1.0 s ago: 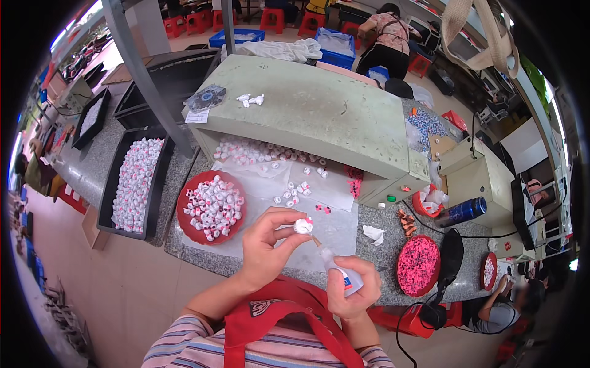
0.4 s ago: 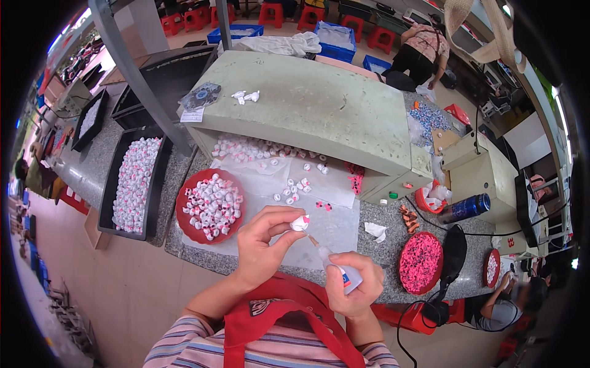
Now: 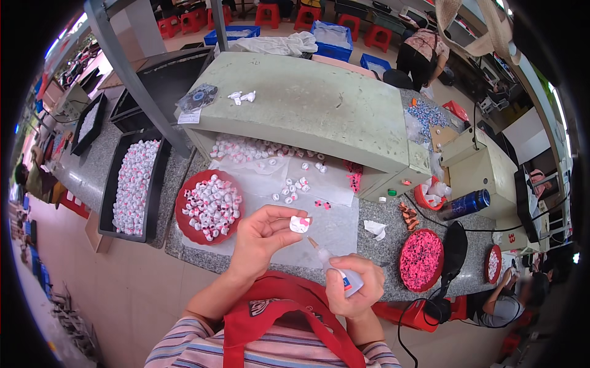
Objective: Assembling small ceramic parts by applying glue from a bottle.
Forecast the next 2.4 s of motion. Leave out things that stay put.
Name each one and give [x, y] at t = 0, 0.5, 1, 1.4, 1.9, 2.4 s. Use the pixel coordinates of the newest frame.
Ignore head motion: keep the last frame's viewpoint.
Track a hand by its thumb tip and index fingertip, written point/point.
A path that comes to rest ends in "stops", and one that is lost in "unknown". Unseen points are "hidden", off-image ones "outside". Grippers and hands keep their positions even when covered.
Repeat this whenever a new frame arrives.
small white ceramic figurine: [300, 224] [299, 225] [290, 211] [291, 209] [296, 222] [299, 232]
translucent glue bottle: [343, 275] [346, 275] [344, 211] [321, 209] [328, 239] [334, 249]
left hand: [297, 237]/[295, 214] [295, 238]/[293, 215] [288, 222]/[287, 202] [289, 220]/[288, 202] [293, 233]/[293, 213] [294, 241]/[297, 226]
right hand: [331, 269]/[338, 260] [333, 268]/[342, 259] [339, 215]/[343, 206] [316, 208]/[324, 206] [301, 236]/[305, 232] [305, 243]/[310, 233]

